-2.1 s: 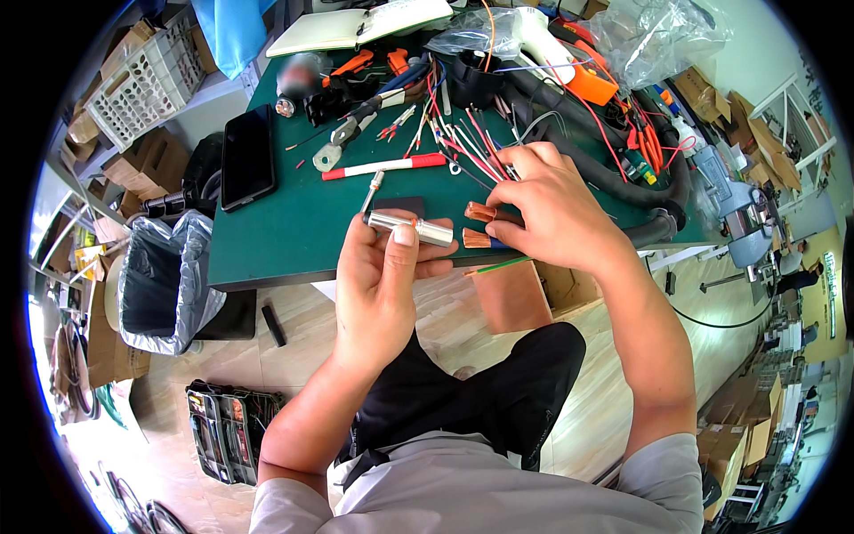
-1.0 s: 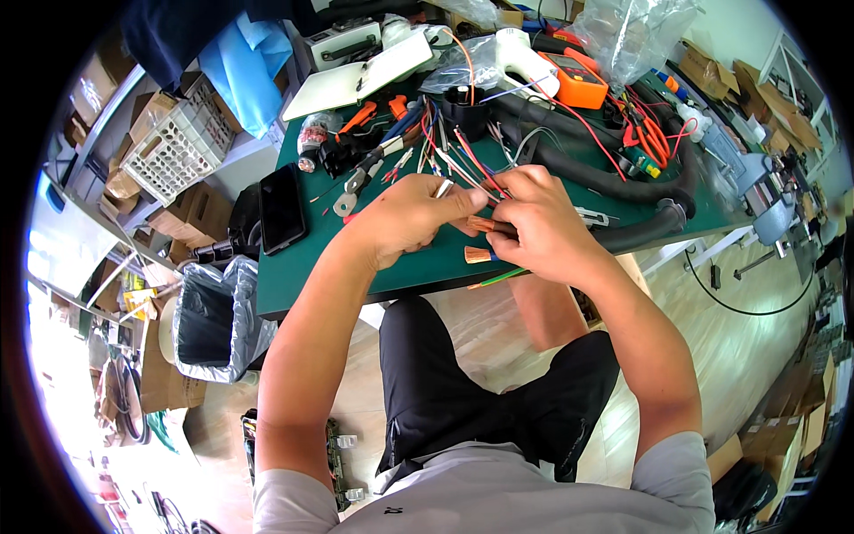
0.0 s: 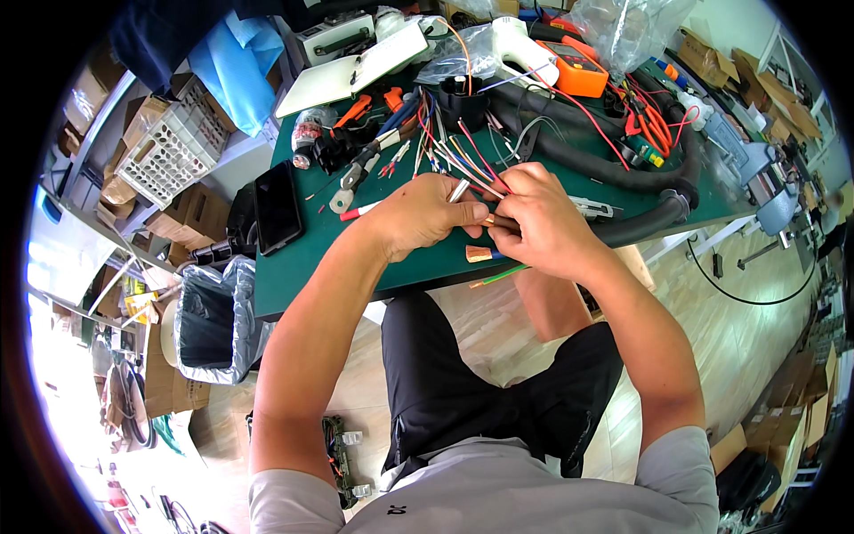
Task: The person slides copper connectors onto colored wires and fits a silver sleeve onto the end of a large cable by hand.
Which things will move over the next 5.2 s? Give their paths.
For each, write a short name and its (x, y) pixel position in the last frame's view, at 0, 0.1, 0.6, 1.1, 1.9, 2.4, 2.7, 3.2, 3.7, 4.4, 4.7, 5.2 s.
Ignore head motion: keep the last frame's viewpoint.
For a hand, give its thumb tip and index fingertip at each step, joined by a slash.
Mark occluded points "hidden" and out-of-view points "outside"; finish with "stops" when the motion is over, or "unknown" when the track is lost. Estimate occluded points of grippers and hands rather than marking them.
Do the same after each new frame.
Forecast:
silver connector sleeve with orange ring: (458, 192) (458, 192) (453, 189) (439, 188) (447, 193) (449, 195) (449, 197) (425, 173) (427, 189) (440, 209) stops
large black cable with stripped colored wires: (503, 224) (503, 224) (497, 222) (492, 222) stops
left hand: (491, 210)/(482, 216) (493, 210)/(482, 216) (486, 210)/(471, 221) (469, 211)/(456, 219) (484, 206)/(468, 227) (482, 212)/(467, 224) (482, 214)/(466, 227) (453, 179)/(442, 201) (417, 166)/(434, 178) (419, 196)/(434, 193) stops
right hand: (498, 228)/(509, 226) (498, 229)/(509, 226) (483, 231)/(496, 219) (483, 229)/(489, 218) (484, 226)/(489, 220) (483, 226)/(495, 222) (483, 226)/(492, 221) (480, 227)/(485, 220) (479, 224)/(490, 214) stops

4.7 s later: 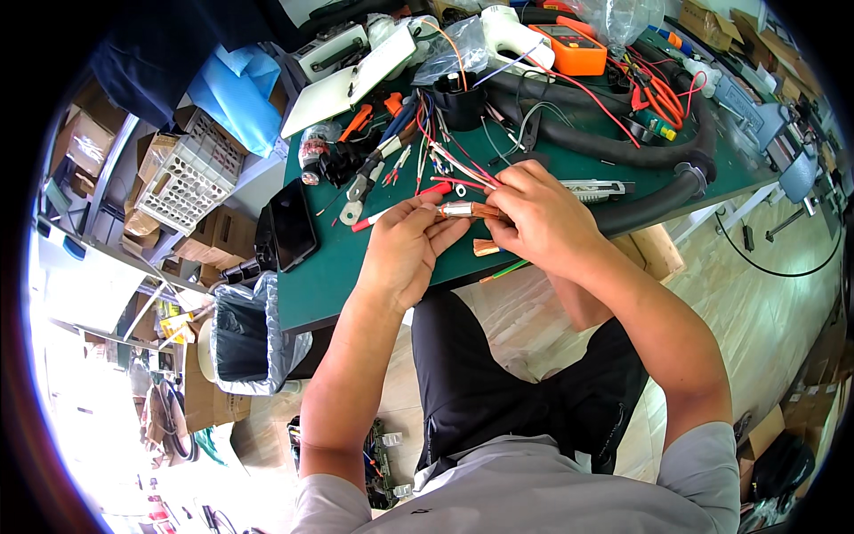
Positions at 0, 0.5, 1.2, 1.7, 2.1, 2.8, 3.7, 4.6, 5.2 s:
silver connector sleeve with orange ring: (451, 210) (452, 210) (453, 209) (453, 210) (403, 204) (414, 230) (394, 232) (396, 228) (404, 234)
large black cable with stripped colored wires: (496, 214) (497, 214) (493, 215) (492, 218) (503, 229) (500, 233) (503, 232) (512, 234) (519, 230)
left hand: (429, 200)/(445, 195) (428, 199)/(446, 196) (430, 201)/(446, 195) (430, 200)/(448, 196) (383, 196)/(394, 184) (398, 208)/(411, 192) (371, 213)/(384, 197) (370, 210)/(384, 194) (379, 210)/(392, 206)
right hand: (493, 219)/(500, 207) (493, 221)/(501, 209) (492, 223)/(487, 204) (490, 224)/(490, 210) (505, 224)/(514, 209) (483, 224)/(489, 207) (508, 232)/(520, 224) (527, 240)/(519, 228) (516, 232)/(510, 210)

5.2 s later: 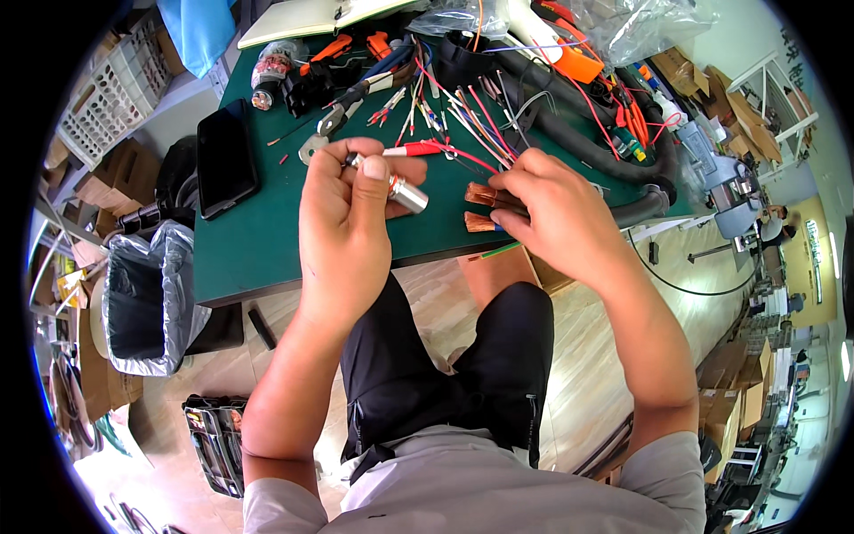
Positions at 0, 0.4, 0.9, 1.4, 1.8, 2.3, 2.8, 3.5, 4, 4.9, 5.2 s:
silver connector sleeve with orange ring: (395, 188) (371, 247) (440, 290) (451, 282) (452, 283) (432, 227) hidden hidden hidden (438, 231) (435, 231)
left hand: (376, 151)/(382, 151) (383, 241)/(399, 236) (483, 275)/(466, 268) (481, 257)/(475, 269) (489, 261)/(479, 268) (484, 240)/(456, 198) (488, 238)/(479, 215) (485, 237)/(475, 220) (477, 233)/(466, 226) (481, 233)/(468, 233) (484, 229)/(469, 237)
right hand: (503, 211)/(503, 187) (532, 243)/(538, 222) (526, 245)/(524, 220) (516, 233)/(526, 224) (517, 229)/(523, 219) (531, 227)/(540, 216) (527, 234)/(538, 222) (523, 235)/(535, 226) (517, 231)/(519, 217) (504, 237)/(503, 224) (503, 240)/(502, 224)

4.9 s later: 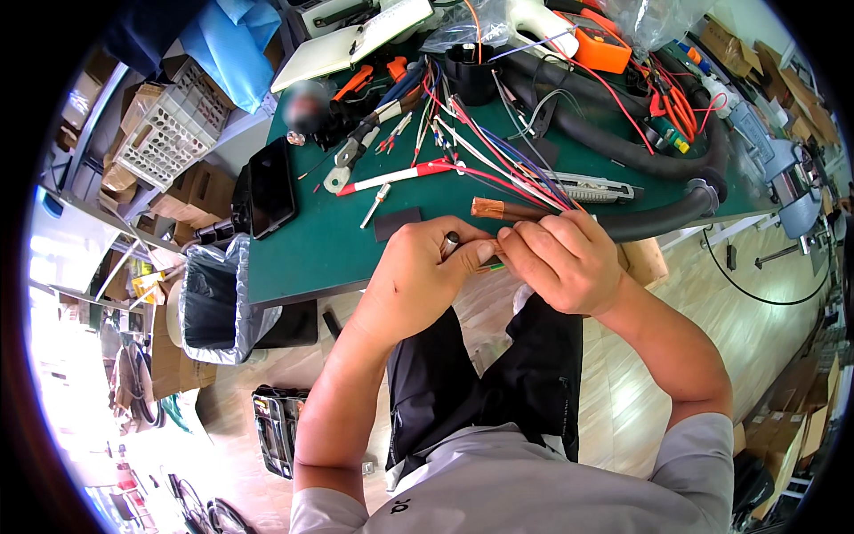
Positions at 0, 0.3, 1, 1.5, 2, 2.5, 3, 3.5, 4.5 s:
silver connector sleeve with orange ring: (448, 244) (444, 245) (439, 243) (413, 274) (409, 259) (443, 250) (449, 250) stops
left hand: (488, 245)/(482, 245) (488, 241)/(483, 248) (481, 234)/(483, 246) (399, 226)/(435, 232) (364, 221)/(413, 225) (407, 234)/(433, 235) (409, 236)/(436, 234) (408, 237)/(435, 235) (410, 244)/(433, 239)
right hand: (517, 247)/(512, 235) (516, 250)/(509, 235) (506, 250)/(501, 233) (492, 247)/(502, 236) (494, 244)/(502, 231) (497, 244)/(501, 229) (499, 247)/(499, 233) (498, 251)/(496, 237) (493, 248)/(495, 228)

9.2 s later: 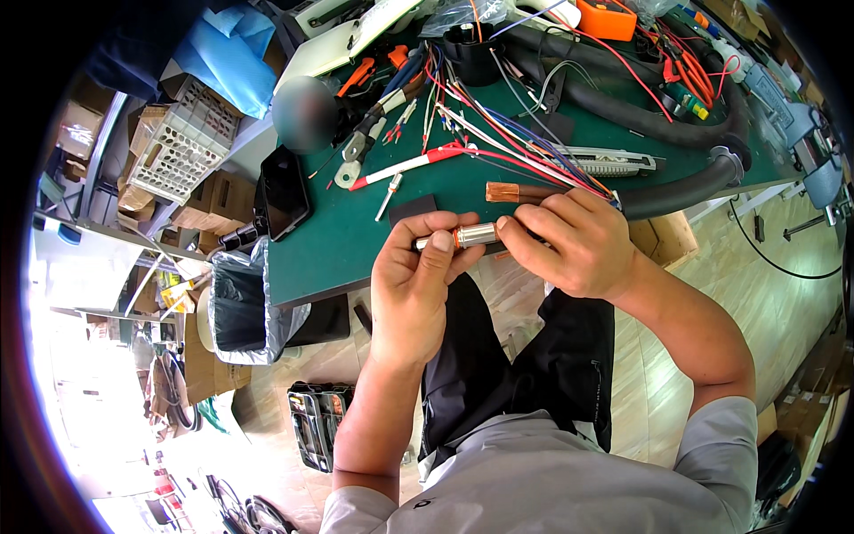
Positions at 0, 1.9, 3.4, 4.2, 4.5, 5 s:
silver connector sleeve with orange ring: (463, 236) (502, 293) (515, 309) (517, 306) (512, 307) (507, 307)
large black cable with stripped colored wires: (536, 202) (552, 224) (582, 259) stops
left hand: (443, 230)/(452, 216) (511, 266)/(507, 256) (515, 275)/(515, 283) (512, 276)/(514, 282) (505, 277)/(509, 281) (494, 282)/(498, 281)
right hand: (519, 237)/(512, 225) (526, 265)/(522, 248) (547, 258)/(535, 295) (537, 268)/(532, 291) (533, 269)/(527, 286) (529, 275)/(520, 287)

